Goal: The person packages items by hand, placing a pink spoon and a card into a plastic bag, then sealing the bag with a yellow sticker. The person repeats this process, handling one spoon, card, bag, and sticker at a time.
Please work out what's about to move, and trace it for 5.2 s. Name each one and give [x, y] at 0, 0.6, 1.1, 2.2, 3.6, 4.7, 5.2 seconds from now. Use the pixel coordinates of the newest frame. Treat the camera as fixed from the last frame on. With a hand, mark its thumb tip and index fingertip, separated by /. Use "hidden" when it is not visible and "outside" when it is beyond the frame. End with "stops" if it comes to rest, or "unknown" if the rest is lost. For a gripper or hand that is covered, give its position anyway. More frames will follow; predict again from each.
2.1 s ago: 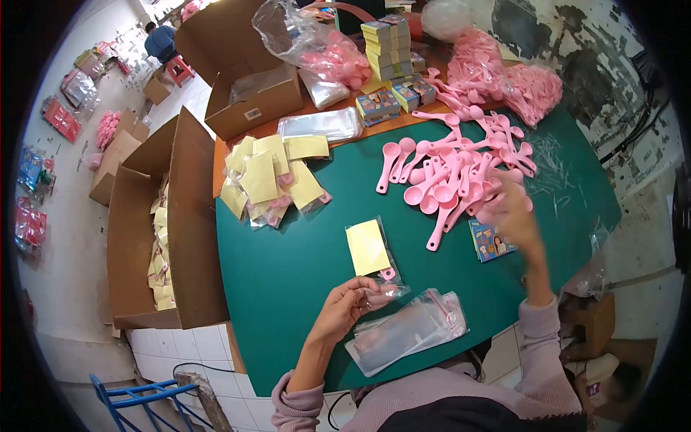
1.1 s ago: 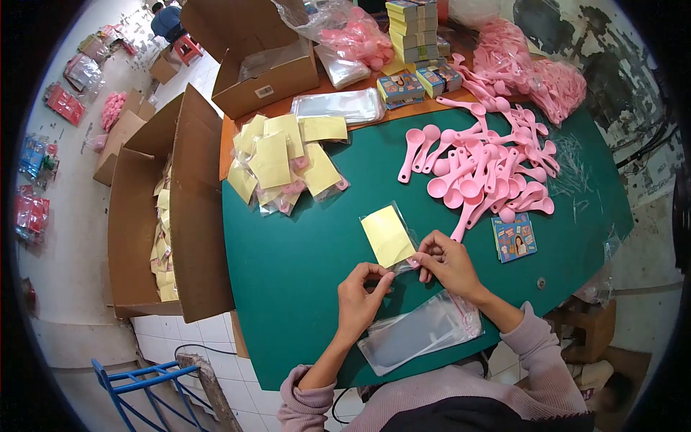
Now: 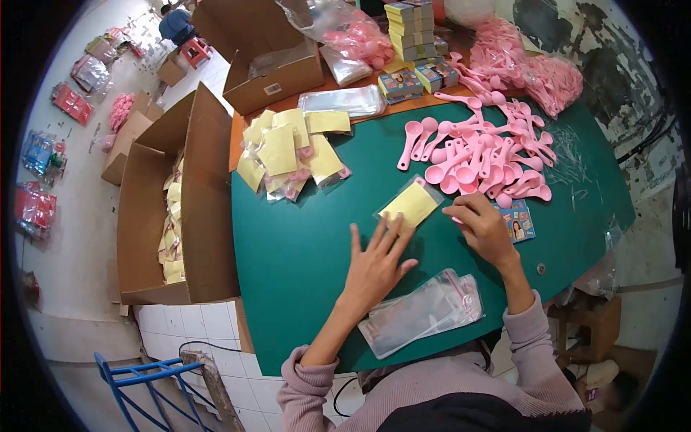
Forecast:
clear packet with yellow card and pink spoon: [410, 204] [352, 183] stops
pink plastic spoon: [458, 217] [474, 194] [455, 228] [426, 255] [408, 303] [406, 208] [402, 226]
clear plastic bag: hidden [429, 304] [410, 285] [418, 271] [419, 285] [415, 216] [386, 218]
picture card with yellow back: [518, 221] [518, 221] [518, 221] [518, 221] [443, 289] [406, 205] [386, 204]
left hand: [416, 264]/[405, 226] [434, 288]/[430, 274] [415, 269]/[410, 264] [412, 262]/[419, 265] [424, 280]/[430, 278] [373, 237]/[364, 220] [363, 250]/[357, 233]
right hand: [456, 225]/[449, 214] [493, 196]/[486, 188] [474, 209]/[469, 189] [446, 237]/[451, 223] [459, 285]/[462, 270] [423, 227]/[433, 218] [387, 270]/[387, 257]

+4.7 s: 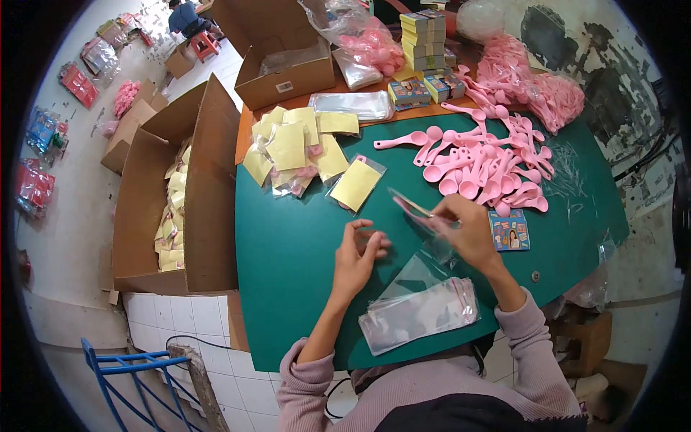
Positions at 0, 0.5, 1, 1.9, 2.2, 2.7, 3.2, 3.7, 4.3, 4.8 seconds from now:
pink plastic spoon: [411, 210] [405, 227] [400, 242] [405, 238] [411, 241] [410, 246] [410, 243] [356, 197] stops
clear plastic bag: [419, 217] [390, 219] [389, 224] [393, 223] [396, 222] [394, 223] [393, 221] [337, 180] stops
picture card with yellow back: [411, 206] [391, 205] [388, 212] [391, 211] [394, 214] [392, 218] [391, 216] [334, 175] stops
pink plastic spoon: [485, 197] [485, 197] [485, 197] [485, 197] [485, 197] [485, 197] [485, 197] [491, 191] [451, 225] [435, 252]
left hand: [377, 236]/[369, 219] [367, 248]/[360, 232] [375, 246]/[366, 225] [379, 255]/[394, 247] [388, 257]/[390, 243] [390, 253]/[382, 249] [380, 244]/[374, 221] [419, 272]/[418, 237] [413, 262]/[413, 268] [417, 262]/[422, 263]
right hand: [427, 228]/[437, 219] [390, 269]/[390, 256] [385, 278]/[388, 270] [416, 260]/[410, 234] [418, 251]/[419, 245] [416, 239]/[423, 237] [434, 233]/[430, 219] [468, 223]/[463, 212] [475, 212]/[477, 201] [449, 232]/[450, 219]

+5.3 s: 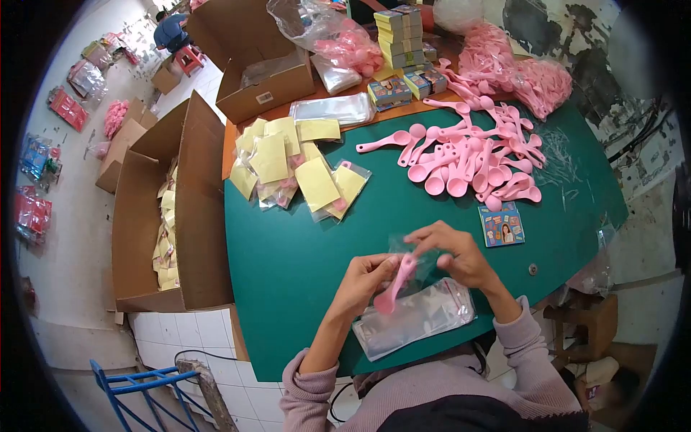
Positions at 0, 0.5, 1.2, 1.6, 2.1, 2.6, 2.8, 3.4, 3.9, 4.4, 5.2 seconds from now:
pink plastic spoon: [396, 284] [389, 293] [390, 297] [397, 295] [393, 293] [398, 266] [402, 263] [409, 230] [409, 234] [413, 241] [413, 240]
clear plastic bag: [395, 281] [400, 274] [405, 278] [405, 290] [402, 284] [410, 260] [410, 256] [395, 219] [396, 221] [399, 226] [399, 229]
picture card with yellow back: [501, 225] [499, 227] [491, 220] [447, 274] [427, 270] [400, 255] [401, 250] [391, 205] [391, 208] [395, 215] [395, 214]
left hand: [395, 259]/[407, 265] [391, 254]/[405, 257] [405, 261]/[418, 266] [412, 270]/[414, 270] [409, 265]/[413, 244] [374, 265]/[375, 235] [377, 260]/[376, 236] [384, 261]/[377, 240] [388, 264]/[378, 240] [392, 265]/[381, 240] [391, 269]/[396, 262]
right hand: [436, 258]/[420, 247] [515, 228]/[525, 213] [515, 219]/[519, 209] [462, 254]/[462, 245] [420, 269]/[427, 255] [418, 256]/[429, 250] [423, 250]/[427, 248] [406, 274]/[403, 259] [403, 275]/[402, 268] [465, 265]/[467, 257] [419, 259]/[419, 247]

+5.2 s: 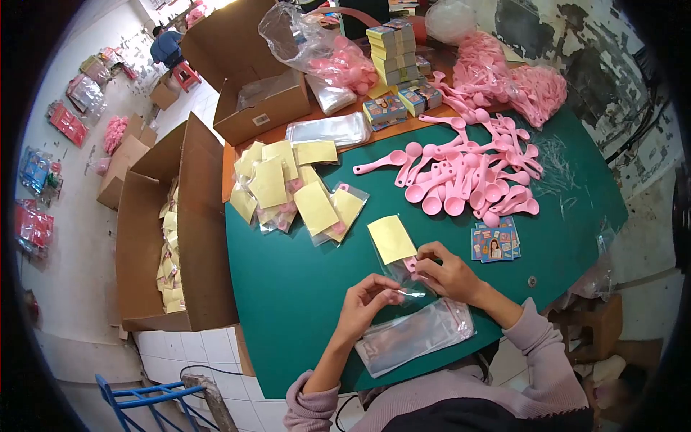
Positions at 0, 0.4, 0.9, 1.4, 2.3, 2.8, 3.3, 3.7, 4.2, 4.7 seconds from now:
pink plastic spoon: [410, 262] [406, 263] [405, 267] [405, 266] [404, 266] [399, 281] [331, 225] stops
clear plastic bag: [396, 252] [396, 254] [394, 250] [385, 246] [383, 247] [379, 263] [308, 211] stops
picture card with yellow back: [392, 239] [391, 238] [390, 240] [384, 242] [381, 243] [377, 258] [304, 207] stops
pink plastic spoon: hidden hidden hidden hidden hidden [455, 195] [456, 206] [449, 216] [430, 275] [420, 292]
clear plastic bag: hidden hidden hidden hidden hidden hidden [422, 333] [407, 329] [390, 315] [395, 316]
left hand: [390, 290]/[395, 284] [383, 289]/[388, 282] [385, 281]/[384, 271] [389, 281]/[382, 280] [385, 281]/[376, 278] [368, 268]/[341, 249] [408, 295]/[402, 279] [411, 306]/[405, 298] [396, 288]/[390, 278] [404, 290]/[405, 275]
right hand: [418, 279]/[417, 268] [419, 272]/[418, 264] [420, 278]/[417, 272] [412, 266]/[413, 267] [411, 261]/[411, 258] [414, 271]/[401, 256] [463, 204]/[454, 197] [445, 218]/[436, 205] [439, 274]/[432, 268] [429, 286]/[420, 277]

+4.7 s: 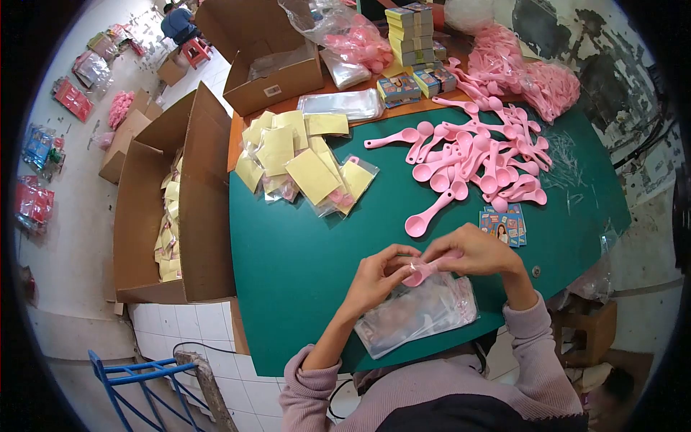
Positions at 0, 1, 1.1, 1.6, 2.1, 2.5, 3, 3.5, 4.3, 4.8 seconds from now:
pink plastic spoon: [429, 268] [378, 292] [378, 291] [381, 292] [384, 297] [382, 297] [384, 302] [366, 292] [380, 268] [393, 261]
clear plastic bag: [402, 292] [397, 272] [396, 271] [402, 274] [398, 287] [398, 286] [405, 294] [383, 275] [388, 258] [399, 251]
picture card with yellow back: [499, 227] [499, 227] [498, 228] [509, 227] [444, 258] [444, 258] [430, 278] [391, 264] [383, 255] [386, 248]
left hand: [412, 266]/[413, 251] [394, 247]/[412, 256] [392, 245]/[411, 253] [401, 251]/[415, 259] [406, 261]/[415, 275] [407, 264]/[412, 275] [410, 273]/[422, 265] [381, 250]/[386, 227] [367, 280]/[362, 233] [366, 272]/[360, 232]
right hand: [438, 262]/[429, 254] [475, 244]/[464, 233] [505, 223]/[510, 209] [520, 221]/[526, 204] [455, 247]/[457, 237] [452, 254]/[453, 242] [432, 272]/[439, 258] [411, 250]/[408, 250] [406, 251]/[412, 241] [409, 248]/[419, 241]

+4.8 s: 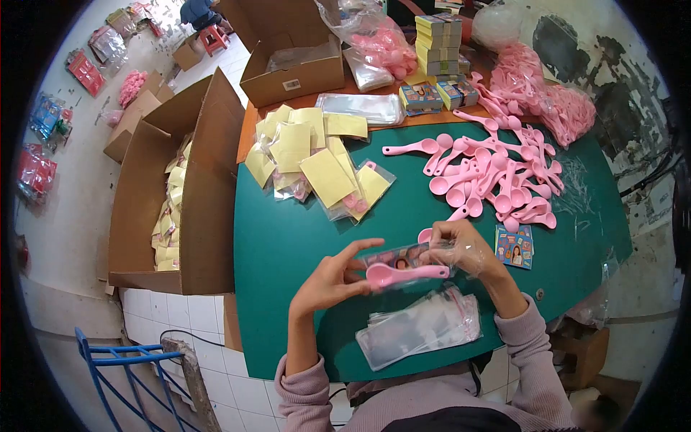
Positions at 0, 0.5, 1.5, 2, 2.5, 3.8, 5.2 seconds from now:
pink plastic spoon: [407, 274] [403, 247] [406, 263] [405, 262] [412, 265] [411, 277] [364, 216]
clear plastic bag: [416, 265] [394, 231] [394, 240] [393, 246] [397, 250] [396, 251] [345, 192]
picture card with yellow back: [401, 260] [395, 215] [394, 232] [393, 230] [396, 236] [395, 245] [344, 187]
pink plastic spoon: [451, 218] [451, 218] [451, 218] [451, 218] [451, 218] [451, 218] [440, 258]
clear plastic bag: hidden hidden hidden [416, 329] [416, 329] [416, 329] [401, 290]
left hand: [377, 283]/[374, 241] [372, 278]/[365, 247] [381, 273]/[366, 241] [382, 272]/[389, 262] [389, 295]/[394, 279] [383, 280]/[376, 249] [407, 278]/[402, 262]
right hand: [424, 262]/[433, 256] [402, 286]/[399, 267] [391, 303]/[396, 298] [566, 198]/[568, 196] [415, 279]/[417, 266] [427, 262]/[422, 246] [457, 246]/[455, 240]

